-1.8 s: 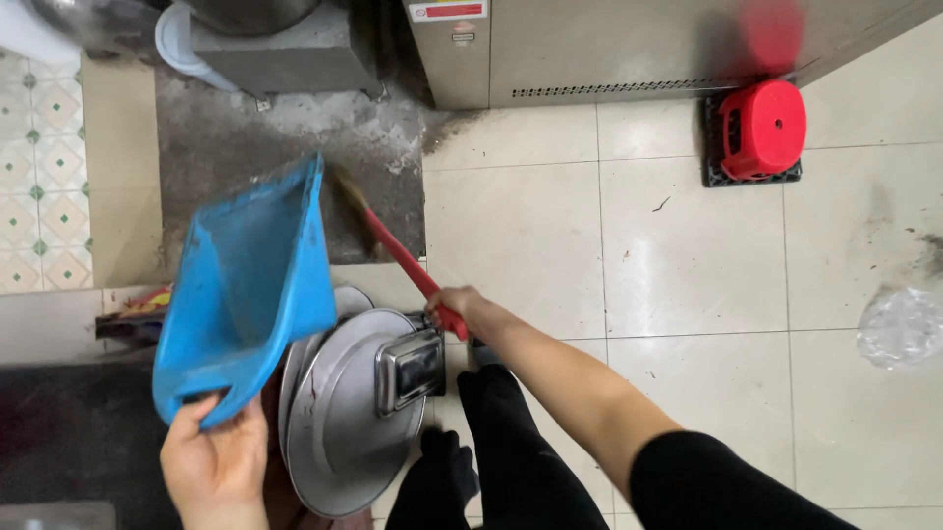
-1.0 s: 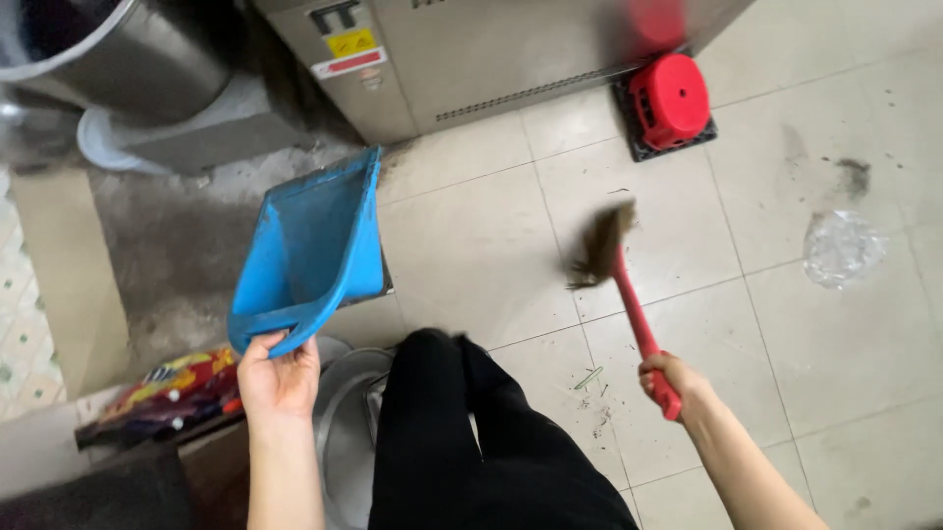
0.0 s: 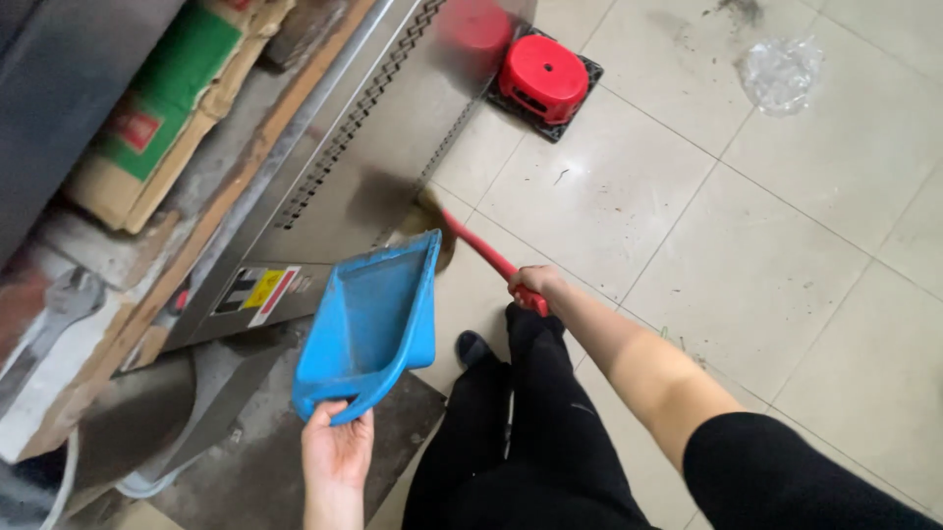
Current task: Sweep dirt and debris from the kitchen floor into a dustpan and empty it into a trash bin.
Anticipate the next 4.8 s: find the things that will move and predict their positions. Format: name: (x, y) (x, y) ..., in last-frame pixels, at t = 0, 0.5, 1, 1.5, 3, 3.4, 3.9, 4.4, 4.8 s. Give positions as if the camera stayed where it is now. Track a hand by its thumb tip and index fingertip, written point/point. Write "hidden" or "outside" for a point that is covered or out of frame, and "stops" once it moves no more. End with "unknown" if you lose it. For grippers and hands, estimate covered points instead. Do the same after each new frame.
blue plastic dustpan: (371, 324) (417, 237) (453, 220) (486, 195) (782, 90) (794, 91) (723, 67) (770, 82) (853, 115)
straw broom with red handle: (474, 244) (506, 222) (535, 181) (609, 205) (729, 256) (757, 385) (633, 321) (743, 261) (733, 456)
left hand: (338, 402)/(336, 379) (384, 318)/(378, 294) (421, 301)/(412, 274) (447, 270)/(442, 245) (708, 89)/(719, 74) (742, 66)/(757, 66) (681, 34)/(694, 37) (727, 51)/(739, 52) (807, 81)/(820, 79)
right hand: (509, 287)/(512, 287) (531, 277)/(531, 265) (534, 225)/(536, 226) (590, 252)/(592, 255) (714, 330)/(707, 322) (666, 423)/(642, 415) (609, 315)/(603, 322) (693, 318)/(681, 328) (686, 491)/(673, 484)

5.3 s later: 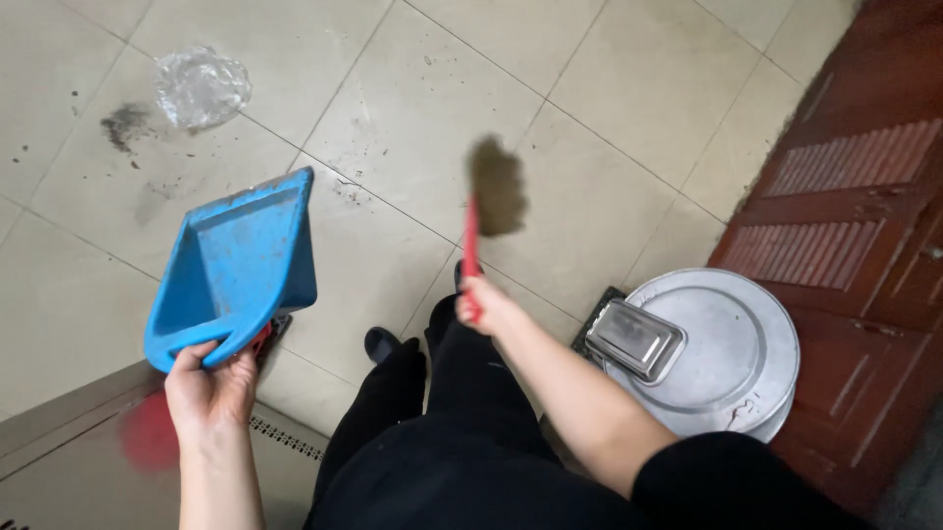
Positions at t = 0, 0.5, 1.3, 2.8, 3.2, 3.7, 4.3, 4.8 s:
blue plastic dustpan: (236, 269) (312, 193) (313, 174) outside outside outside (330, 48) (234, 84)
straw broom with red handle: (473, 228) (496, 184) (514, 133) (832, 57) (717, 19) outside outside outside
left hand: (207, 337)/(205, 307) (278, 252)/(275, 228) (283, 226)/(279, 210) outside outside (424, 3)/outside (345, 95)/(322, 93) (262, 119)/(243, 128)
right hand: (464, 282)/(469, 282) (558, 264)/(553, 247) (516, 201)/(517, 194) (818, 106)/(811, 115) (692, 86)/(693, 92) outside outside outside

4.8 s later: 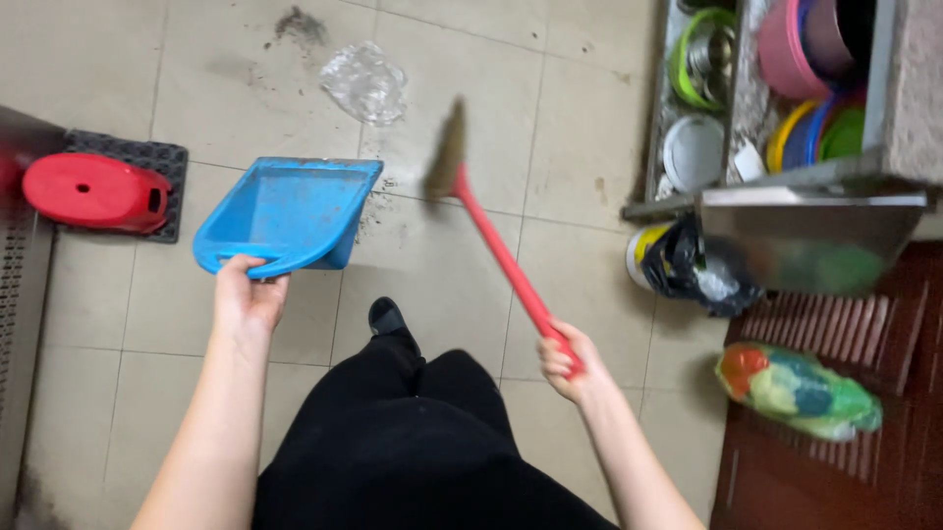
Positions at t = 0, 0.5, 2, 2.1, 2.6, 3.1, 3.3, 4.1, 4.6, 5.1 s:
blue plastic dustpan: (290, 215) (250, 214) (491, 464) (516, 479) (584, 450) (469, 367) (467, 348) (435, 305) (369, 250) (257, 239)
straw broom with red handle: (491, 236) (536, 176) (491, 318) (481, 365) (415, 240) (444, 131) (467, 203) (390, 5) (378, 0) (236, 129)
left hand: (261, 260)/(254, 235) (246, 268)/(230, 250) (543, 482)/(521, 489) (571, 491)/(547, 500) (637, 459)/(613, 475) (534, 384)/(508, 398) (520, 366)/(497, 380) (487, 327)/(466, 340) (415, 279)/(390, 288) (304, 277)/(284, 284)
right hand: (552, 318)/(548, 322) (548, 197)/(551, 199) (542, 301)/(548, 303) (523, 335)/(525, 331) (460, 207)/(459, 204) (518, 123)/(493, 123) (535, 164)/(510, 171) outside outside (298, 112)/(295, 120)

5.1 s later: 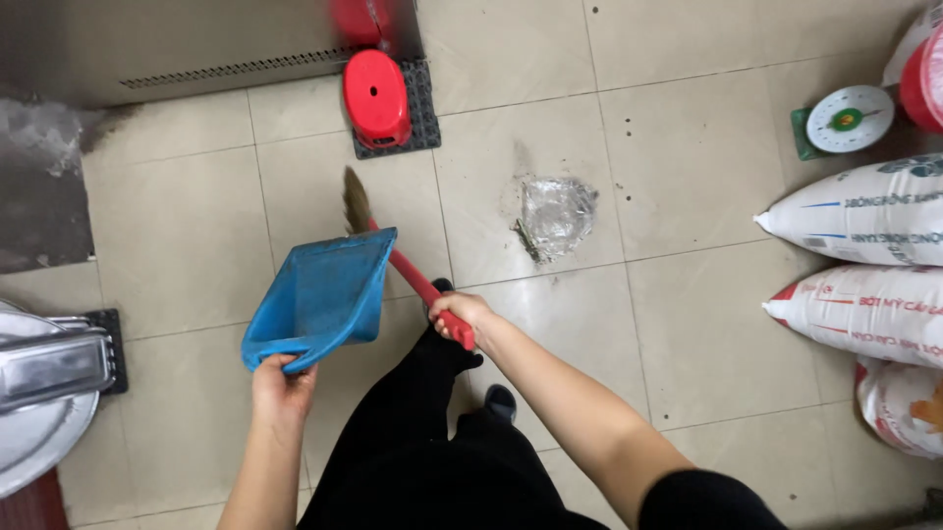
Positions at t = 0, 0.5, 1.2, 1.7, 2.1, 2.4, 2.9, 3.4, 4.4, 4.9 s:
blue plastic dustpan: (321, 297) (324, 226) (344, 188) (366, 207) (331, 225) (363, 248) (449, 288) (491, 315) (498, 278) (510, 257)
straw broom with red handle: (404, 265) (534, 220) (531, 183) (541, 137) (561, 181) (586, 235) (695, 334) (691, 332) (632, 280) (545, 310)
crumpled clear plastic bag: (557, 215) (557, 215) (557, 215) (557, 215) (557, 215) (557, 215) (557, 215) (557, 215) (557, 215) (509, 265)
left hand: (290, 357)/(282, 337) (288, 273)/(284, 256) (305, 226)/(305, 207) (325, 244)/(323, 229) (297, 273)/(295, 250) (329, 289)/(325, 271) (433, 328)/(422, 308) (473, 347)/(460, 338) (481, 291)/(471, 287) (503, 260)/(488, 260)
right hand: (436, 313)/(432, 306) (545, 294)/(548, 289) (531, 219)/(530, 220) (553, 179)/(549, 183) (560, 210)/(557, 206) (613, 283)/(605, 285) (692, 397)/(694, 380) (709, 394)/(698, 388) (633, 322)/(647, 300) (583, 407)/(587, 382)

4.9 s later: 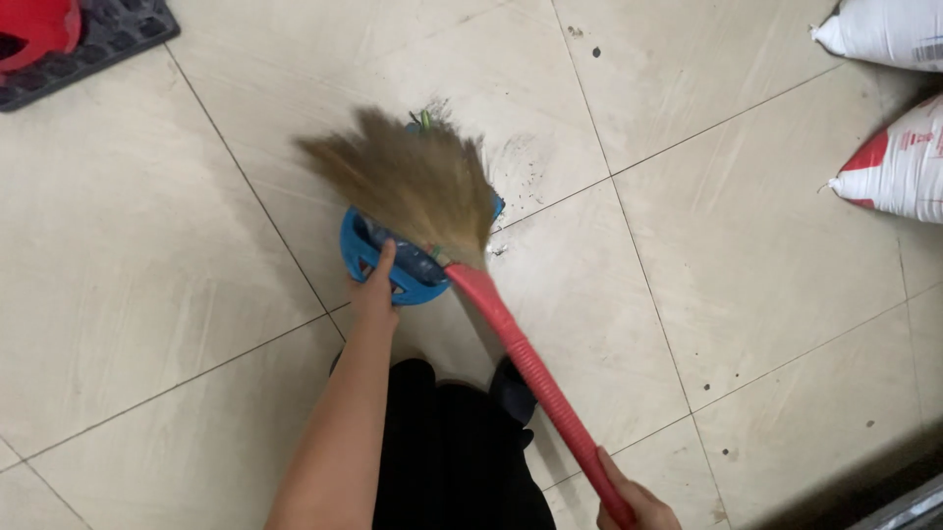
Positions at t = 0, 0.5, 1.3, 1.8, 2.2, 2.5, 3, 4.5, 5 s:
blue plastic dustpan: (405, 236) (395, 236) (338, 264) (463, 251) (460, 254) (533, 221) outside outside outside
straw broom with red handle: (498, 317) (563, 282) (630, 243) (576, 302) (696, 318) (795, 331) outside outside (720, 79)
crumpled clear plastic bag: (408, 253) (385, 252) (319, 283) (471, 254) (438, 302) (519, 293) hidden outside outside
left hand: (391, 249)/(367, 251) (368, 274)/(342, 279) (306, 303)/(282, 298) (439, 267)/(415, 266) (402, 320)/(382, 303) (463, 312)/(433, 284) outside outside outside
right hand: (613, 503)/(608, 448) (714, 493)/(722, 440) (807, 354)/(771, 306) (721, 468)/(715, 444) unknown

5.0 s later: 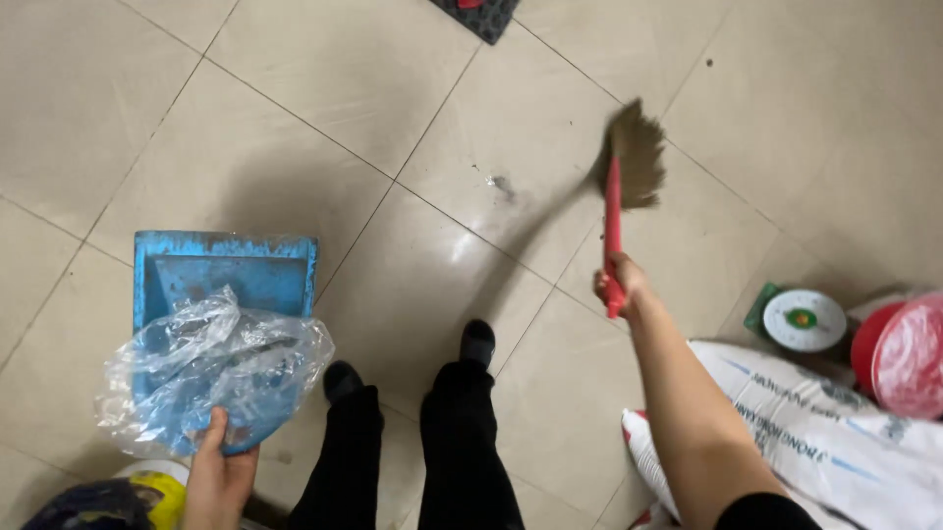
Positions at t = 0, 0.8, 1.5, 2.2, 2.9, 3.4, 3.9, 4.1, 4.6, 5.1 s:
blue plastic dustpan: (221, 336) (259, 322) (241, 351) (329, 315) (407, 284) (423, 281) (428, 272) (432, 268) (441, 237) (476, 217)
straw broom with red handle: (614, 206) (493, 305) (551, 296) (610, 299) (692, 316) (640, 303) (614, 309) (619, 265) (590, 228) (540, 275)
crumpled clear plastic bag: (215, 372) (261, 361) (238, 390) (324, 350) (398, 314) (409, 313) (414, 299) (420, 285) (433, 247) (475, 215)
left hand: (219, 411)/(215, 393) (263, 405)/(266, 389) (237, 434)/(241, 418) (325, 393)/(319, 378) (392, 352)/(388, 340) (398, 349)/(393, 338) (392, 323)/(383, 316) (403, 296)/(393, 293) (419, 255)/(405, 251) (467, 219)/(451, 217)
right hand: (606, 256)/(603, 262) (551, 423)/(541, 375) (588, 373)/(593, 373) (674, 391)/(663, 355) (703, 410)/(699, 379) (645, 395)/(648, 361) (606, 321)/(608, 320) (617, 303)/(634, 273) (644, 319)/(643, 291) (588, 387)/(594, 364)

